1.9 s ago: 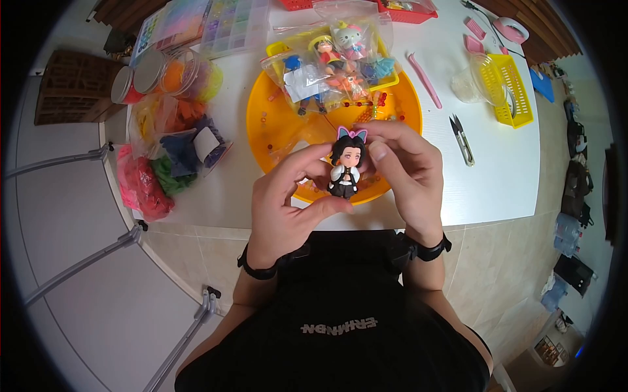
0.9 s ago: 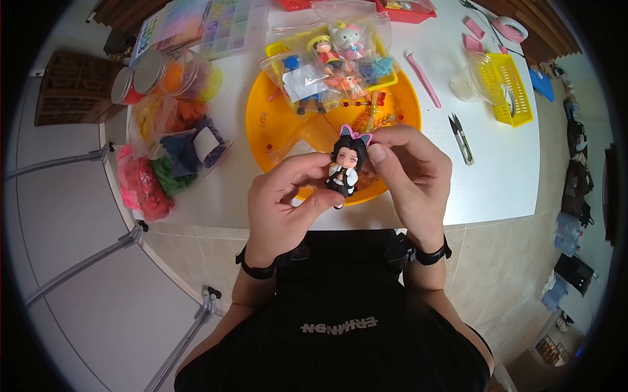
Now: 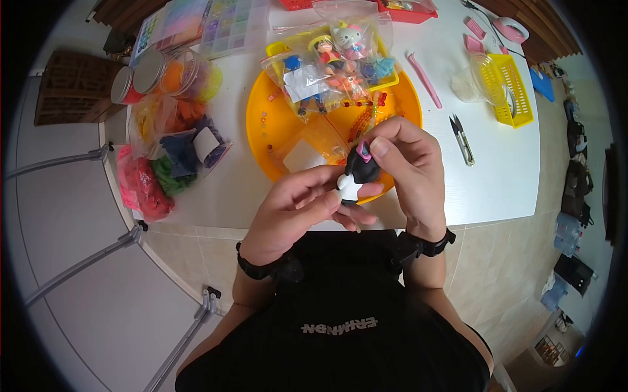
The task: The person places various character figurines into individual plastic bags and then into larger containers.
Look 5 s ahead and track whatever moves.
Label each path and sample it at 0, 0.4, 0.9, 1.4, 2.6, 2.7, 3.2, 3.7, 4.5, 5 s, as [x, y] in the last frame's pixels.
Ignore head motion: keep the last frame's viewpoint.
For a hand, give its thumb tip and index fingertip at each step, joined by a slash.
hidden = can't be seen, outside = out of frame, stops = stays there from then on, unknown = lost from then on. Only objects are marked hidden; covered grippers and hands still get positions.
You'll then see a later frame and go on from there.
black-haired figurine with pink butterfly bow: [356, 175] [348, 173] [348, 172] [347, 168] [339, 159] [339, 158] [367, 140] [342, 162] [388, 167] [336, 211]
small clear zip bag: [312, 150] [312, 150] [312, 150] [312, 150] [312, 150] [312, 150] [312, 150] [316, 161] [327, 181] [335, 223]
left hand: [333, 183]/[359, 173] [327, 182]/[360, 166] [330, 181]/[360, 166] [333, 181]/[357, 164] [331, 175]/[337, 139] [331, 176]/[335, 139] [323, 165]/[307, 124] [324, 174]/[311, 120] [355, 197]/[327, 143] [366, 261]/[357, 182]
right hand: [373, 140]/[368, 148] [375, 135]/[360, 140] [371, 138]/[352, 135] [373, 138]/[357, 137] [355, 149]/[349, 121] [346, 155]/[344, 127] [378, 128]/[377, 114] [345, 153]/[344, 136] [401, 176]/[412, 140] [360, 229]/[352, 208]

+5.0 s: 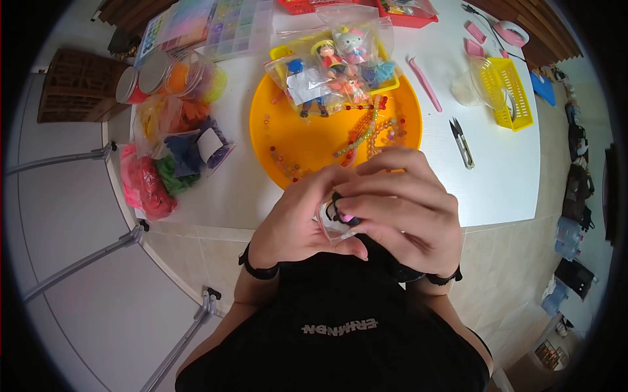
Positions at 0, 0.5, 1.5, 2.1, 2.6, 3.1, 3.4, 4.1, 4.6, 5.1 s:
black-haired figurine with pink butterfly bow: [337, 210] [326, 207] [333, 196] [340, 190] [346, 189] [338, 196] [342, 194] [346, 203] [339, 201] [338, 194]
small clear zip bag: [335, 219] [323, 210] [331, 186] [333, 183] [338, 182] [335, 187] [337, 187] [343, 196] [333, 195] [329, 186]
left hand: [366, 260]/[357, 182] [355, 254]/[351, 185] [299, 155]/[343, 148] [308, 153]/[344, 138] [311, 149]/[329, 154] [316, 156]/[322, 163] [331, 163]/[334, 162] [341, 173]/[342, 168] [323, 166]/[324, 164] [304, 156]/[313, 160]
right hand: [359, 228]/[352, 206] [350, 229]/[343, 208] [367, 154]/[366, 145] [367, 152]/[363, 153] [369, 153]/[367, 155] [355, 165]/[356, 160] [355, 165]/[356, 163] [354, 175]/[358, 169] [360, 170]/[360, 166] [362, 159]/[364, 158]

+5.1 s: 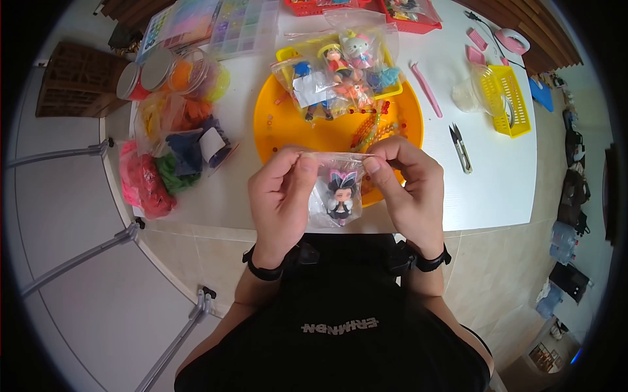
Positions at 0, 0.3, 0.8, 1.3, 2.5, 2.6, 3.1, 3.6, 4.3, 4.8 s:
black-haired figurine with pink butterfly bow: [341, 197] [334, 194] [337, 198] [353, 180] [310, 66] [311, 67] [317, 72] [320, 115] [301, 122] [301, 121]
small clear zip bag: [335, 189] [328, 186] [334, 188] [345, 172] [307, 62] [308, 63] [314, 69] [317, 109] [302, 115] [302, 114]
yellow basket of bagged figurines: [339, 72] [339, 72] [339, 72] [339, 72] [339, 72] [339, 72] [339, 72] [348, 105] [342, 129] [339, 125]
left hand: [310, 158]/[319, 163] [300, 156]/[307, 166] [315, 161]/[315, 156] [316, 146]/[314, 147] [309, 97]/[308, 61] [306, 99]/[305, 69] [295, 96]/[288, 93] [288, 119]/[286, 119] [272, 111]/[279, 101] [267, 97]/[277, 94]
right hand: [366, 163]/[368, 162] [366, 160]/[368, 161] [363, 163]/[366, 164] [364, 155]/[368, 144] [321, 87]/[327, 58] [320, 89]/[332, 59] [400, 55]/[400, 57] [411, 97]/[408, 100] [408, 121]/[403, 125] [404, 117]/[400, 127]

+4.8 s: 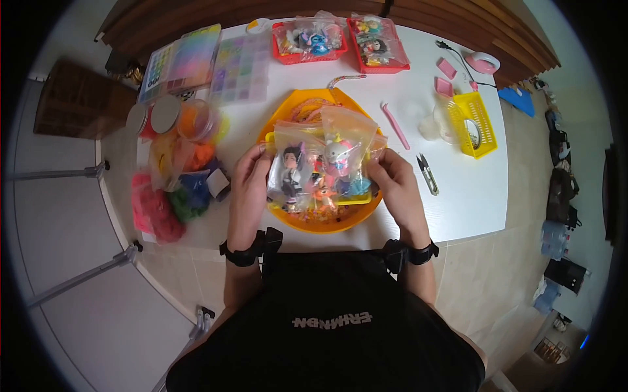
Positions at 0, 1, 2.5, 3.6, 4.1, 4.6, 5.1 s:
yellow basket of bagged figurines: [321, 169] [324, 169] [434, 29] [426, 49] stops
left hand: [265, 153]/[272, 148] [273, 159]/[280, 165] [268, 162]/[282, 176] [280, 174]/[283, 178] [286, 180]/[288, 181] [268, 170]/[265, 170] [272, 165]/[269, 163]
right hand: [370, 162]/[368, 168] [367, 164]/[372, 162] [462, 41]/[464, 48] [442, 66]/[440, 70] [442, 43]/[453, 49] [357, 143]/[356, 137] [356, 165]/[355, 157]

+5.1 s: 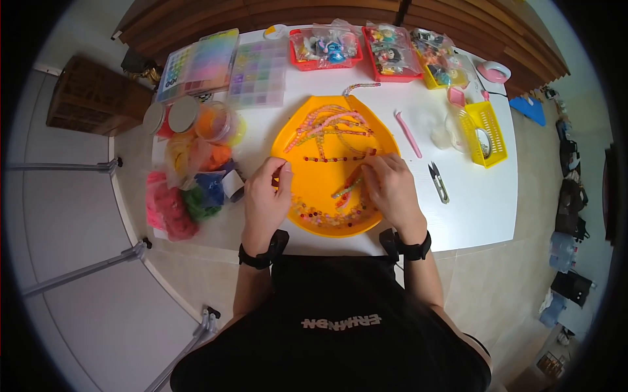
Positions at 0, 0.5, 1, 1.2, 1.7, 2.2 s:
pale multicolored bead strand: [360, 85] [360, 85] [356, 86] [355, 85] [331, 100] [321, 124]
right hand: [369, 171]/[369, 163] [347, 114]/[345, 93] [335, 112]/[344, 100] [340, 113]/[343, 98] [346, 104]/[338, 92] [338, 122]/[329, 114]

